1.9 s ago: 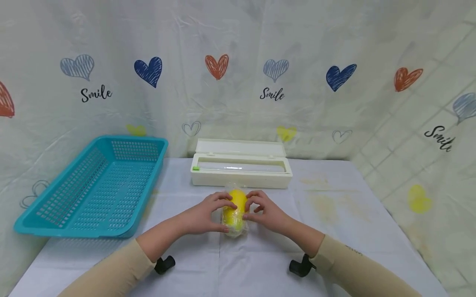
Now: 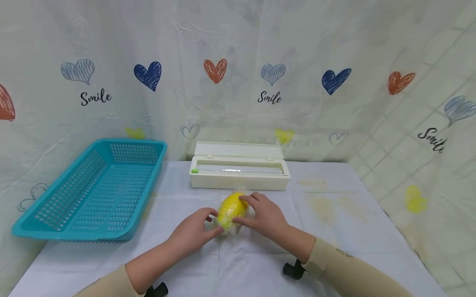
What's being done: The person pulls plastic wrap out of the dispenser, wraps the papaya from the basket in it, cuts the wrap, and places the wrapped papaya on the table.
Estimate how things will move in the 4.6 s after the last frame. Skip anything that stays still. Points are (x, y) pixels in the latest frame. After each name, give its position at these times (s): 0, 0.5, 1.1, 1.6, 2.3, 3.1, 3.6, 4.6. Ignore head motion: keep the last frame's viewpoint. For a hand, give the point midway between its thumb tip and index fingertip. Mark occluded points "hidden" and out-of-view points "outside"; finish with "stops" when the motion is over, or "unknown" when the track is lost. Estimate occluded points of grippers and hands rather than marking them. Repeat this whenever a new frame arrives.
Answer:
left hand: (226, 224) (219, 212) (223, 206) (223, 198) (225, 213) (236, 202) (237, 210) (235, 228)
right hand: (243, 212) (247, 209) (247, 208) (246, 209) (245, 204) (249, 200) (254, 201) (258, 227)

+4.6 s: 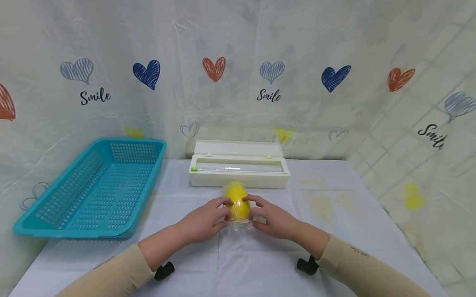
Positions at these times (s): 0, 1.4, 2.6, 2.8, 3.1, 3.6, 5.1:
left hand: (235, 226) (243, 221) (244, 212) (244, 212) (243, 199) (242, 200) (227, 190)
right hand: (258, 224) (257, 215) (256, 210) (256, 210) (254, 205) (251, 201) (256, 201)

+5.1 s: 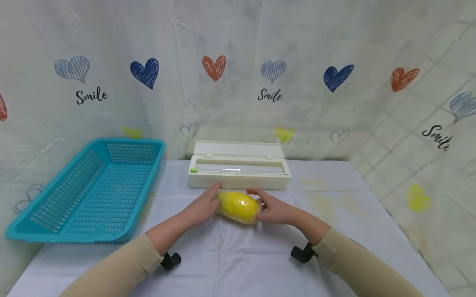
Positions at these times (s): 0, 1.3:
left hand: (227, 191) (237, 208)

